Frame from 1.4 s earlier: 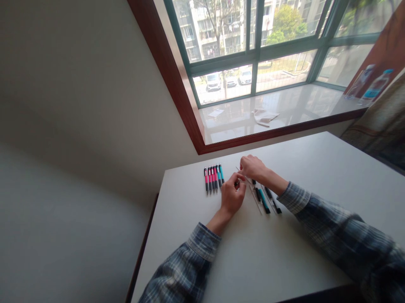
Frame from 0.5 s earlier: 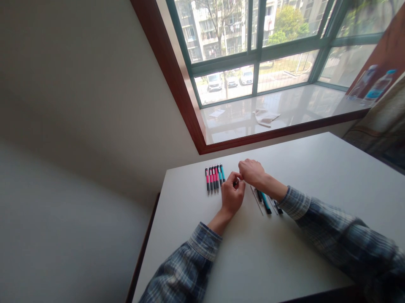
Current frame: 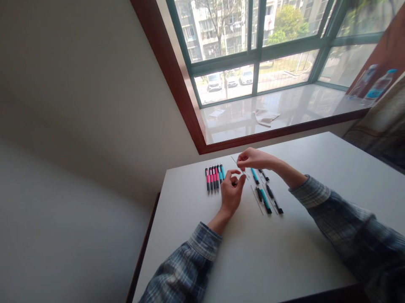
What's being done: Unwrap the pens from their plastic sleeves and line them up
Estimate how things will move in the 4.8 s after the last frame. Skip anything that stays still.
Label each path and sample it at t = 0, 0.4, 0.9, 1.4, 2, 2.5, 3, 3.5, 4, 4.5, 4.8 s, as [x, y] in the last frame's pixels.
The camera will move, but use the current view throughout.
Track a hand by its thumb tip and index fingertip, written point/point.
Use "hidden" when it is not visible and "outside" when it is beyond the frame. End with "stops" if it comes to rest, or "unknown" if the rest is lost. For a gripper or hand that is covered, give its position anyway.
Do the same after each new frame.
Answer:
teal pen barrel: [255, 177] [255, 177] [255, 177] [255, 177] [255, 177] [255, 177] [255, 177] [255, 177] [255, 178] [251, 179] [244, 176]
thin pen refill: [236, 162] [231, 165] [232, 164] [239, 170] [241, 170] [242, 170] [242, 170] [242, 170] [242, 170] [240, 170] [243, 173]
left hand: [245, 175]/[242, 176] [239, 174]/[243, 179] [240, 173]/[244, 180] [242, 179]/[248, 185] [241, 180]/[246, 181] [242, 180]/[247, 181] [242, 179]/[247, 180] stops
right hand: [239, 166]/[242, 171] [240, 165]/[241, 166] [241, 169]/[239, 171] [246, 160]/[244, 161] [246, 160]/[244, 161] [245, 163]/[243, 164] [247, 167]/[240, 163] [253, 172]/[251, 165] [252, 174]/[250, 169] [248, 173]/[248, 168] [243, 173]/[243, 167]

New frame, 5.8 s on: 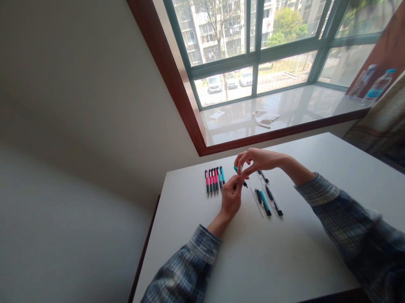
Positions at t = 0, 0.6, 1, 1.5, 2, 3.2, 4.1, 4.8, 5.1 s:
thin pen refill: [242, 168] [240, 165] [242, 152] [239, 160] [236, 161] [236, 162] [231, 166] stops
right hand: [243, 179]/[240, 177] [241, 164]/[240, 164] [241, 151]/[241, 153] [238, 163]/[240, 164] [239, 171]/[237, 168] [240, 169]/[242, 167] [237, 171]/[236, 170] [238, 154]/[238, 155] [238, 155]/[237, 155]

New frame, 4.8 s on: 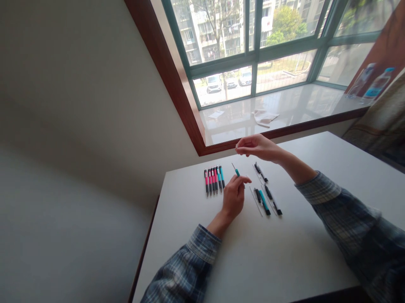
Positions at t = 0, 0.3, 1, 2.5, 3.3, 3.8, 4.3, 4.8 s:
teal pen barrel: [239, 175] [236, 175] [238, 174] [236, 174] [229, 174] [232, 174] [233, 174] [242, 177]
thin pen refill: [234, 166] [231, 165] [234, 163] [238, 155] [238, 165] [242, 163] [244, 163] [256, 173]
left hand: [242, 181]/[251, 184] [240, 181]/[249, 181] [242, 181]/[251, 182] [240, 180]/[249, 181] [241, 176]/[244, 179] [245, 176]/[247, 179] [247, 177]/[248, 180] [256, 186]/[256, 190]
right hand: [237, 153]/[237, 154] [237, 154]/[237, 154] [233, 159]/[231, 159] [237, 144]/[241, 149] [240, 167]/[239, 167] [253, 172]/[247, 175] [250, 174]/[249, 175] [242, 171]/[238, 171]

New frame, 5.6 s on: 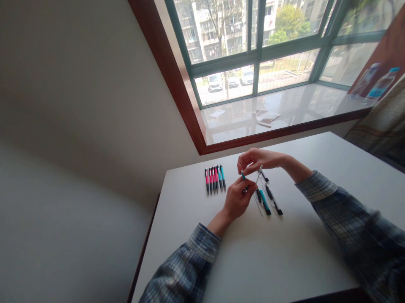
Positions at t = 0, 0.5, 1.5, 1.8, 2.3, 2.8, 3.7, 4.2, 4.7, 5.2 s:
teal pen barrel: [244, 178] [232, 175] [241, 177] [240, 176] [238, 176] [223, 168] [231, 176] [238, 180] stops
thin pen refill: [259, 174] [243, 165] [239, 157] [236, 162] [235, 163] [215, 157] [228, 162] [239, 166] stops
black pen grip with silver tip: hidden hidden hidden hidden hidden [230, 176] [237, 159] [247, 146] [243, 150] [241, 158]
left hand: [256, 186]/[256, 190] [245, 178]/[247, 182] [251, 182]/[247, 194] [250, 181]/[248, 193] [247, 181]/[247, 189] [235, 177]/[235, 170] [240, 181]/[242, 180] [246, 188]/[248, 190] stops
right hand: [245, 176]/[243, 174] [247, 175]/[243, 172] [240, 166]/[239, 165] [242, 175]/[239, 172] [242, 175]/[240, 169] [235, 176]/[236, 174] [243, 155]/[242, 155] [249, 142]/[248, 142] [245, 144]/[244, 143] [242, 154]/[240, 152]

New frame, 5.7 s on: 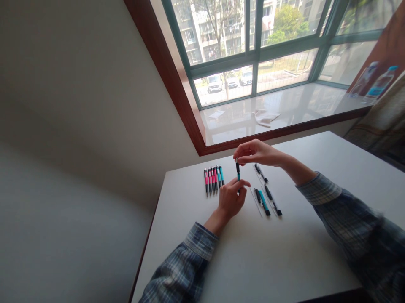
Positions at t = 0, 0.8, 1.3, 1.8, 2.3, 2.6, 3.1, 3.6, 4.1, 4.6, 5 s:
black pen grip with silver tip: [237, 167] [236, 165] [236, 166] [240, 162] [238, 162] [245, 168] [249, 180] [249, 184] [244, 181] stops
left hand: [241, 187]/[250, 188] [240, 185]/[250, 186] [241, 184]/[250, 184] [241, 179]/[235, 166] [237, 178]/[235, 165] [239, 184]/[240, 171] [239, 187]/[243, 180] [241, 188]/[247, 183] [238, 186]/[241, 181] stops
right hand: [238, 163]/[234, 161] [237, 170]/[235, 166] [236, 171]/[242, 168] [233, 165]/[246, 163] [245, 167]/[240, 161] [252, 168]/[243, 159] [250, 179]/[258, 182] [248, 179]/[259, 189] [249, 182]/[248, 181] [249, 180]/[252, 182] [248, 182]/[252, 184]

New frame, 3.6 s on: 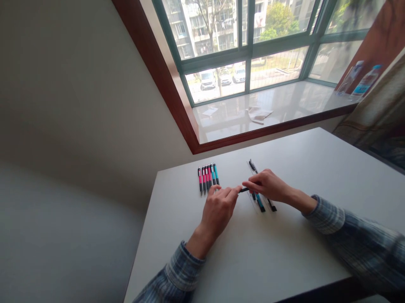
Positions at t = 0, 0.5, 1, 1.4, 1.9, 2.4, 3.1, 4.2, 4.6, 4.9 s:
teal pen barrel: [237, 191] [232, 190] [235, 190] [234, 190] [233, 192] [234, 190] [235, 192] [245, 185] [247, 186] [241, 180]
black pen grip with silver tip: [244, 189] [239, 186] [242, 187] [240, 188] [240, 190] [242, 186] [241, 190] [249, 168] stops
left hand: [236, 195]/[242, 188] [233, 192]/[236, 186] [235, 192]/[240, 186] [234, 193]/[238, 185] [235, 193]/[237, 182] [234, 193]/[236, 179] [235, 194]/[238, 179] [251, 213]/[256, 197] [249, 208]/[254, 199] [235, 196]/[239, 188]
right hand: [243, 184]/[255, 194] [244, 188]/[244, 187] [244, 185]/[247, 187] [243, 187]/[248, 189] [242, 189]/[252, 195] [243, 188]/[244, 188] [244, 192]/[248, 193] [249, 171]/[249, 178] [247, 173]/[250, 180] [249, 169]/[251, 176]

